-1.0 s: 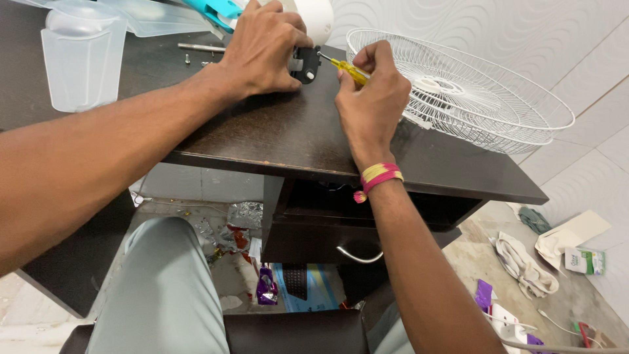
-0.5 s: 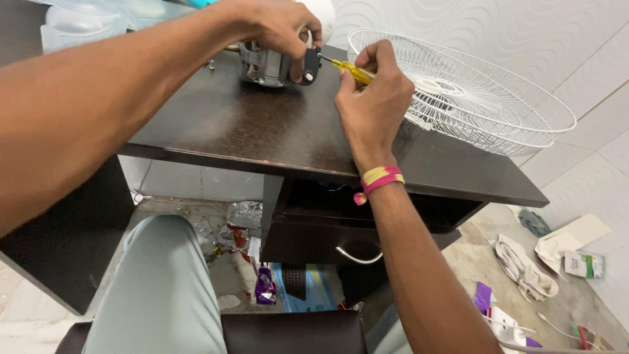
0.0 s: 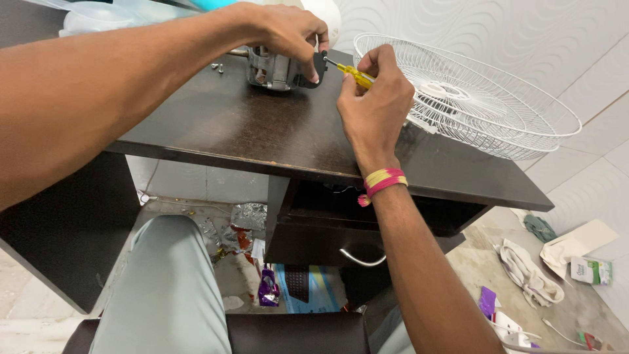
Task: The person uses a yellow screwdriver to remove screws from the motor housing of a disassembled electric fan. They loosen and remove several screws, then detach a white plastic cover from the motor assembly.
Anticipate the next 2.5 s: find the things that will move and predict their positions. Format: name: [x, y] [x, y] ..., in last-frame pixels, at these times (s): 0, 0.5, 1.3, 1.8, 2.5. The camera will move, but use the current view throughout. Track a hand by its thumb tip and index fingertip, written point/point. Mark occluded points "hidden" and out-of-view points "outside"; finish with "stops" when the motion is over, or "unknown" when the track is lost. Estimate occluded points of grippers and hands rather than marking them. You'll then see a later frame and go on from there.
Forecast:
right hand: [351, 74]/[363, 68] [358, 74]/[355, 71] [348, 73]/[345, 70] [352, 66]/[360, 56] [354, 63]/[367, 59]

